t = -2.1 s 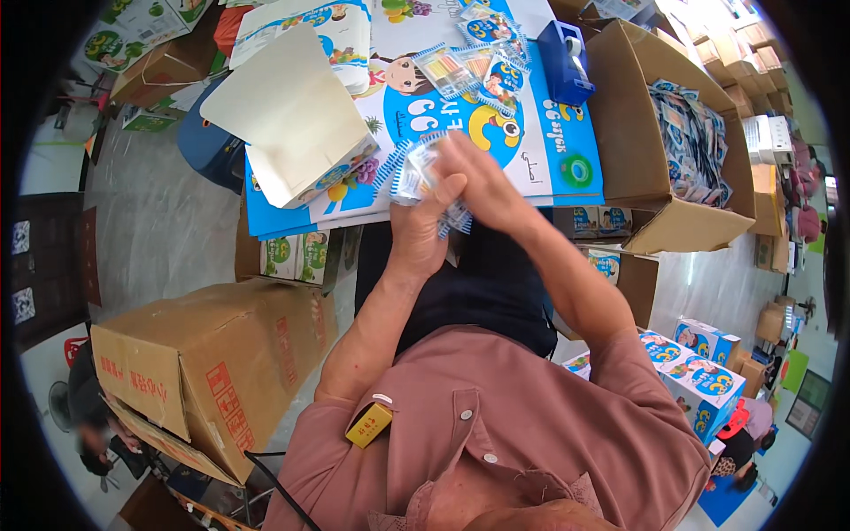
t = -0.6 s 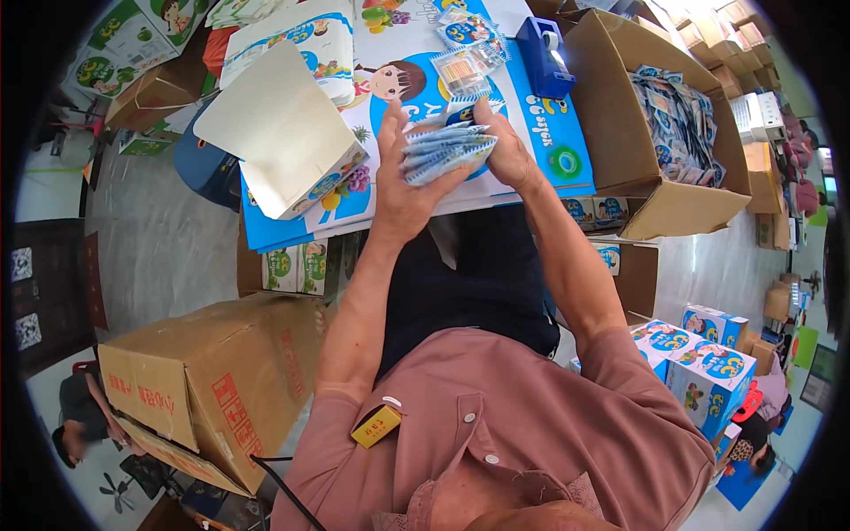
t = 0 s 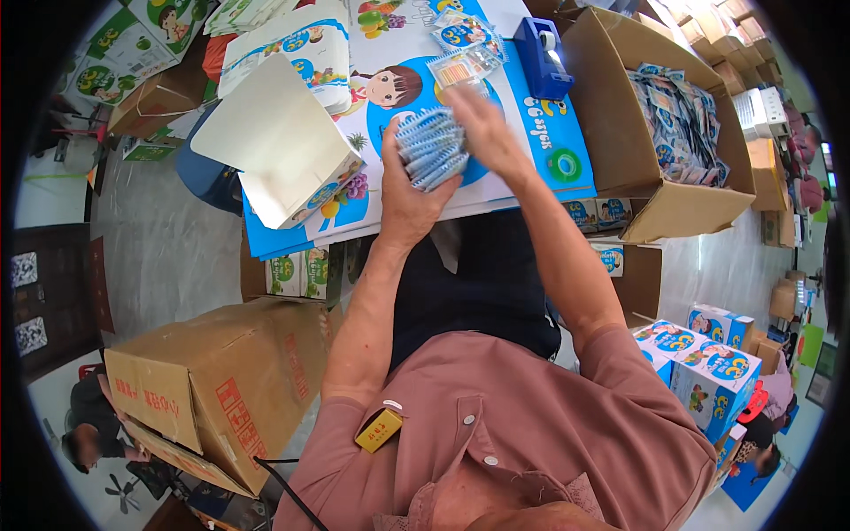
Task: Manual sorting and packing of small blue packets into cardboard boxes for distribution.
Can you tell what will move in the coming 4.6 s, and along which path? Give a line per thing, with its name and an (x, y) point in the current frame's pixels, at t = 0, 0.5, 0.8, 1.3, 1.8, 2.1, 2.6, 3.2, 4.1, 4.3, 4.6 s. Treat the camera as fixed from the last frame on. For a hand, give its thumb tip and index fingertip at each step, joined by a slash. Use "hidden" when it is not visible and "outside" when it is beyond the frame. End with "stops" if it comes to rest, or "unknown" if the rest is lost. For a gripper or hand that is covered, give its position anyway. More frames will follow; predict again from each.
stack of blue packets: (432, 146) (441, 154) (445, 153) (445, 152) (446, 147) (447, 145) (438, 146) (440, 155) (419, 147) (272, 150) (297, 150)
small blue and clear packet: (456, 70) (461, 77) (464, 81) (464, 76) (466, 92) (443, 113) hidden hidden hidden hidden hidden
left hand: (464, 182)/(398, 116) (467, 185)/(429, 135) (466, 184)/(432, 137) (466, 183)/(432, 137) (466, 181)/(427, 123) (466, 190)/(418, 118) (467, 181)/(416, 124) (464, 182)/(424, 128) (453, 189)/(383, 115) (323, 163)/(298, 112) (320, 157)/(304, 127)
right hand: (455, 90)/(443, 94) (451, 80)/(498, 62) (455, 90)/(489, 69) (455, 84)/(488, 55) (466, 109)/(459, 83) (479, 94)/(449, 95) (469, 83)/(433, 77) (477, 48)/(471, 39) (499, 78)/(424, 77) (379, 144)/(347, 115) (362, 170)/(346, 166)

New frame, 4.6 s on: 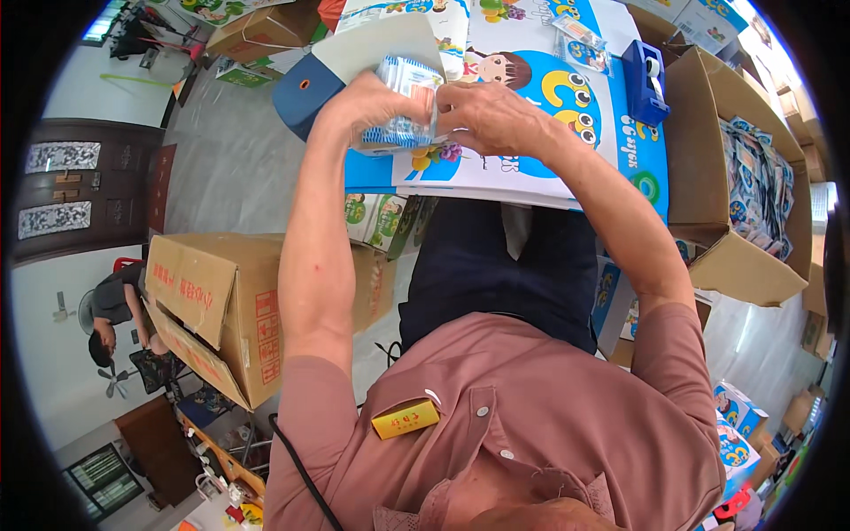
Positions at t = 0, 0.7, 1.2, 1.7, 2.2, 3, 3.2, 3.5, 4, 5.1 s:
white and blue display box: (398, 112) (390, 95) (408, 90) (401, 98) stops
stack of blue packets: hidden (587, 40) (587, 40) (587, 40) (580, 50) (564, 59) (541, 72) (505, 75) (492, 67) (523, 167)
loose handful of blue packets: hidden hidden hidden hidden (733, 228) (804, 162) (751, 85) (560, 56) (552, 70) (552, 70)
small blue and clear packet: hidden hidden hidden hidden hidden hidden hidden (541, 56) (519, 64) (519, 64)
left hand: (423, 114)/(413, 86) (422, 108)/(408, 90) (460, 112)/(446, 88) (567, 52)/(530, 21) (569, 62)/(542, 35) (564, 81)/(544, 71) (545, 87)/(527, 75) (520, 85)/(504, 88) (502, 75)/(496, 71) (543, 170)/(547, 157)
right hand: (458, 138)/(445, 129) (441, 145)/(424, 129) (559, 69)/(576, 30) (753, 172)/(756, 148) (742, 260)/(737, 229) (805, 181)/(806, 168) (752, 59)/(739, 47) (551, 59)/(566, 41) (580, 61)/(586, 48) (536, 133)/(536, 108)

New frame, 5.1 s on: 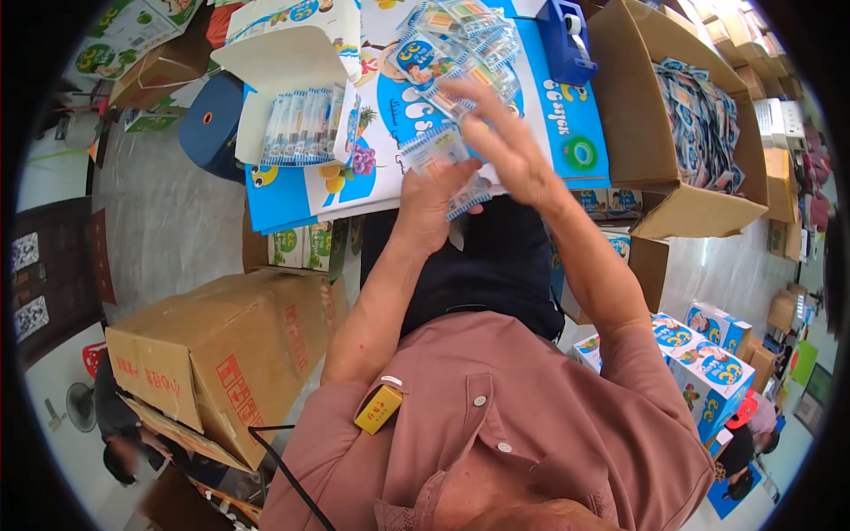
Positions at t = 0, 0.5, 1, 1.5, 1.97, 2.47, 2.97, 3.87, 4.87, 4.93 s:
stack of blue packets: (442, 167) (416, 166) (403, 141) (399, 130) (404, 121) (412, 140) (409, 138) (411, 138) (442, 138) (448, 132)
small blue and clear packet: (416, 56) (410, 55) (398, 137) (391, 121) (400, 114) hidden hidden hidden hidden hidden
left hand: (466, 162)/(468, 144) (422, 149)/(432, 134) (418, 134)/(429, 120) (422, 121)/(421, 112) (432, 112)/(425, 97) (417, 121)/(436, 113) (419, 120)/(426, 108) (433, 135)/(420, 108) (467, 166)/(442, 113) (472, 163)/(433, 103)
right hand: (450, 128)/(445, 97) (418, 69)/(437, 44) (437, 136)/(440, 116) (437, 23)/(449, 5) (486, 8)/outside (482, 80)/(478, 65) (487, 41)/(497, 21) (485, 84)/(513, 72) (473, 115)/(462, 89) (483, 113)/(461, 95)

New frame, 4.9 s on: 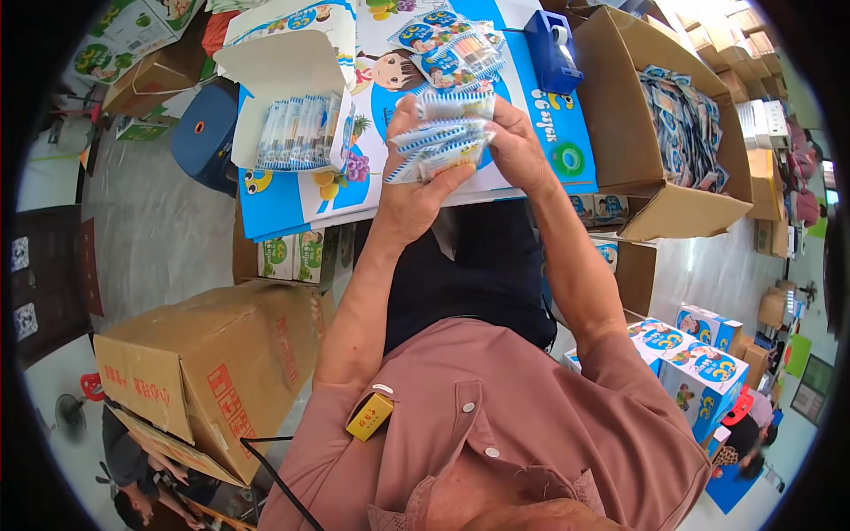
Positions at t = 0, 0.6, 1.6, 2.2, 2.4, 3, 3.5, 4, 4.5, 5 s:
stack of blue packets: (441, 139) (445, 156) (421, 151) (427, 152) (432, 162) (423, 162) (427, 160) (431, 158) (422, 151) (414, 140)
small blue and clear packet: (416, 36) (416, 36) (426, 42) (436, 18) (451, 108) hidden hidden hidden hidden hidden
small blue and clear packet: (475, 53) (475, 53) (475, 53) (475, 53) (475, 53) (469, 49) (472, 43) (443, 73) hidden hidden
left hand: (464, 169)/(427, 111) (472, 194)/(401, 101) (448, 174)/(411, 123) (450, 176)/(419, 134) (449, 186)/(419, 126) (449, 185)/(409, 136) (452, 180)/(414, 129) (448, 179)/(412, 130) (439, 171)/(375, 109) (445, 176)/(385, 113)
right hand: (474, 122)/(452, 105) (493, 135)/(452, 122) (415, 38)/(463, 21) (433, 31)/(438, 16) (450, 123)/(443, 103) (465, 37)/(484, 29) (461, 40)/(469, 40) (432, 87)/(440, 71) (429, 111)/(396, 109) (459, 93)/(411, 85)

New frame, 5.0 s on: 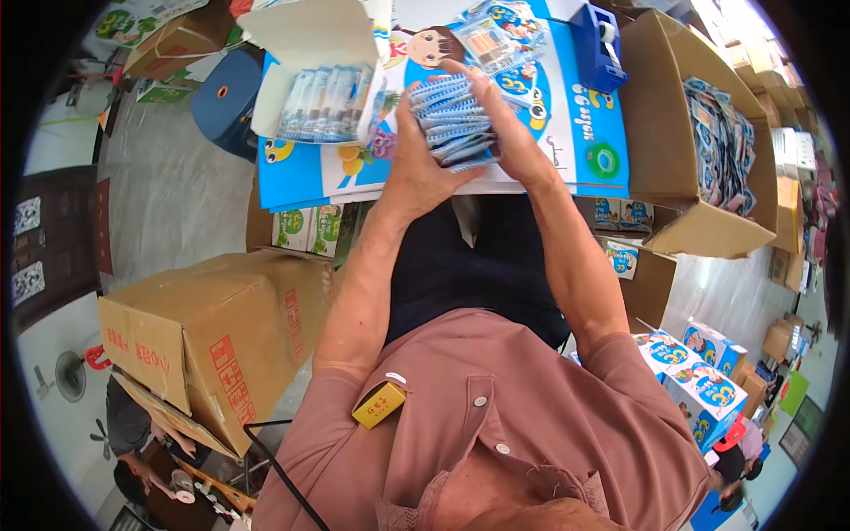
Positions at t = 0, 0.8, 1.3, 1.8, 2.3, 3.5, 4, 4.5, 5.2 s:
white and blue display box: (316, 96) (316, 96) (316, 96) (319, 94) (321, 98) (362, 91) (359, 94) (367, 93) (370, 91)
stack of blue packets: (453, 122) (322, 81) (331, 80) (338, 90) (329, 96) (368, 96) (370, 96) (393, 84) (394, 89)
left hand: (481, 164)/(425, 90) (336, 105)/(302, 58) (377, 70)/(308, 48) (353, 95)/(325, 55) (314, 97)/(293, 58) (322, 115)/(332, 97) (356, 117)/(332, 93) (397, 75)/(373, 72) (399, 84)/(391, 48)
right hand: (507, 79)/(455, 64) (399, 111)/(382, 97) (401, 129)/(388, 106) (375, 98)/(370, 79) (355, 105)/(356, 89) (408, 91)/(426, 53) (405, 112)/(420, 86) (411, 119)/(415, 87) (402, 141)/(406, 104)

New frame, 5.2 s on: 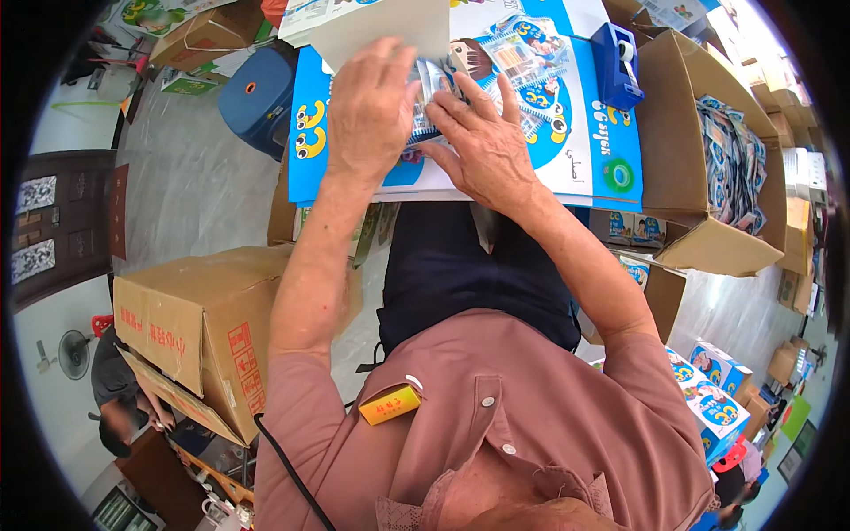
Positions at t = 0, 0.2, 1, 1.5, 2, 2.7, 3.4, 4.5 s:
white and blue display box: (401, 96) (401, 96) (399, 99) (407, 100) (411, 97) (418, 103) (420, 121) (413, 120)
stack of blue packets: (422, 96) (395, 93) (411, 100) (403, 106) (413, 102) (421, 132) hidden hidden
left hand: (427, 90)/(420, 56) (454, 118)/(440, 78) (434, 147)/(413, 85) (366, 96)/(376, 86) (365, 95)/(370, 82) (358, 96)/(355, 80) (403, 151)/(412, 117) (403, 156)/(426, 143)
right hand: (428, 145)/(433, 110) (453, 147)/(451, 106) (441, 112)/(451, 72) (429, 94)/(451, 64) (459, 62)/(451, 57) (463, 56)/(447, 60) (463, 139)/(434, 119) (446, 150)/(424, 130)

